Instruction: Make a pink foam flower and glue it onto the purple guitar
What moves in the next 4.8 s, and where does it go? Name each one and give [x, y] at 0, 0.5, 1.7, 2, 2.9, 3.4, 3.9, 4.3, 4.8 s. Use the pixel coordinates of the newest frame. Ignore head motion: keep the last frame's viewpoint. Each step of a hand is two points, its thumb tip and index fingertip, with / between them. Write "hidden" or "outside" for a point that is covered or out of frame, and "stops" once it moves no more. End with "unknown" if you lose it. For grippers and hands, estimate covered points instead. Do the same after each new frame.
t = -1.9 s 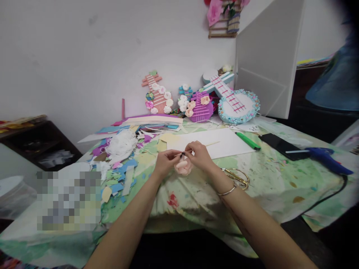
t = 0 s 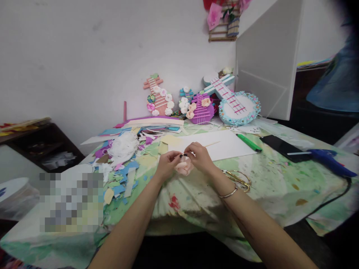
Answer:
pale pink foam flower: [185, 166] [183, 165] [183, 165] [184, 163] [185, 161] [186, 161] [185, 161] [185, 160] [184, 158]

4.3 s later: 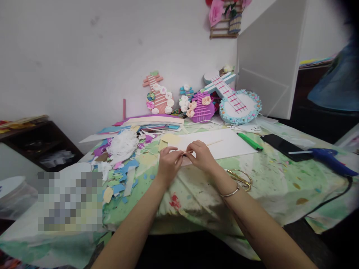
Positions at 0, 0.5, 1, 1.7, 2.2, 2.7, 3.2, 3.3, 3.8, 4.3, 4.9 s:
left hand: [181, 155]/[185, 153] [182, 156]/[183, 155] [183, 157]/[183, 155] [183, 156]/[179, 159] [184, 156]/[177, 160] [185, 157]/[182, 157] [184, 157]/[183, 159] [184, 157]/[182, 159] [184, 157]/[183, 159] stops

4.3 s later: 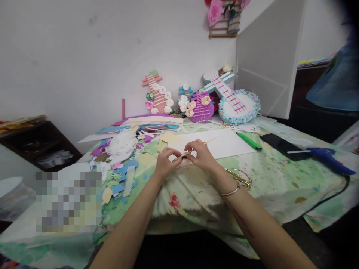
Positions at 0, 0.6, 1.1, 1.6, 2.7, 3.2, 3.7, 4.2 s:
pale pink foam flower: [185, 162] [184, 165] [184, 164] [183, 165] [183, 144] [189, 146] stops
thin wooden skewer: [196, 147] [197, 147] [198, 147] [200, 146] [189, 125] [188, 126] [185, 127] [185, 128]
left hand: [182, 157]/[182, 157] [182, 156]/[184, 157] [184, 158]/[184, 159] [186, 159]/[183, 161] [183, 141]/[182, 142] [185, 144]/[187, 144] stops
right hand: [186, 155]/[186, 152] [188, 156]/[188, 156] [188, 156]/[187, 156] [187, 157]/[186, 156] [191, 131]/[188, 125] [188, 141]/[185, 140] [190, 146]/[188, 143] [190, 148]/[187, 143]

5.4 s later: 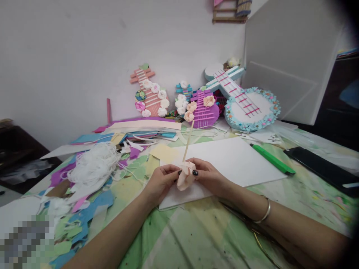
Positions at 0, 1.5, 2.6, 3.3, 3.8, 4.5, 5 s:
pale pink foam flower: [186, 176] [187, 186] stops
thin wooden skewer: [188, 144] [198, 157] [197, 157] [197, 158] [198, 157] stops
left hand: [183, 171]/[182, 172] [186, 182]/[184, 181] stops
right hand: [194, 171]/[186, 167] [195, 164]/[193, 159] stops

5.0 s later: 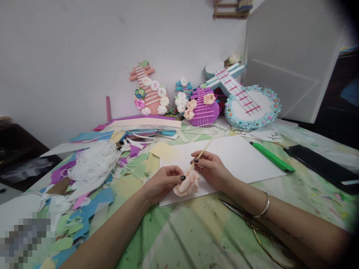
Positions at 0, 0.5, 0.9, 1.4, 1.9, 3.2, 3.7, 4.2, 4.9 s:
pale pink foam flower: [187, 182] [187, 182] [187, 182] [184, 174] [187, 168] stops
thin wooden skewer: [201, 154] [200, 154] [204, 154] [211, 162] [207, 154] stops
left hand: [185, 179]/[183, 178] [186, 178]/[183, 177] [185, 178]/[182, 178] [180, 171]/[180, 169] [181, 168]/[180, 166] [183, 169]/[179, 163] [187, 172]/[180, 163] [187, 173]/[185, 166] [185, 172]/[180, 170]
right hand: [196, 162]/[194, 155] [196, 162]/[194, 155] [205, 152]/[205, 146] [210, 152]/[215, 138] [186, 173]/[183, 158] [193, 169]/[182, 161] [188, 170]/[187, 165] [188, 171]/[186, 167] [189, 172]/[188, 170]

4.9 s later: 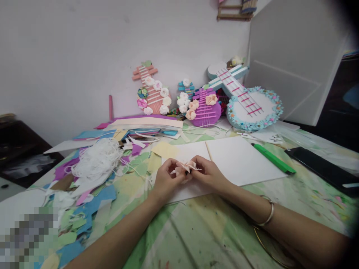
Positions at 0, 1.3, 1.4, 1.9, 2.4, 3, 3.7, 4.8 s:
pale pink foam flower: [187, 169] [185, 169] [184, 169] [178, 164] [175, 162] [165, 155] [166, 157] [171, 162]
thin wooden skewer: [210, 153] [210, 153] [210, 153] [210, 153] [212, 158] [188, 163] [190, 161] [191, 161]
left hand: [187, 171]/[182, 169] [187, 174]/[179, 163] [184, 174]/[178, 163] [178, 164]/[178, 158] [175, 162]/[175, 156] [164, 155]/[160, 157] [169, 158]/[164, 156] [178, 165]/[172, 156]
right hand: [191, 171]/[190, 170] [194, 170]/[188, 163] [196, 172]/[189, 163] [204, 160]/[200, 156] [215, 159]/[211, 156] [199, 164]/[196, 168] [198, 163]/[196, 169] [197, 163]/[193, 167]

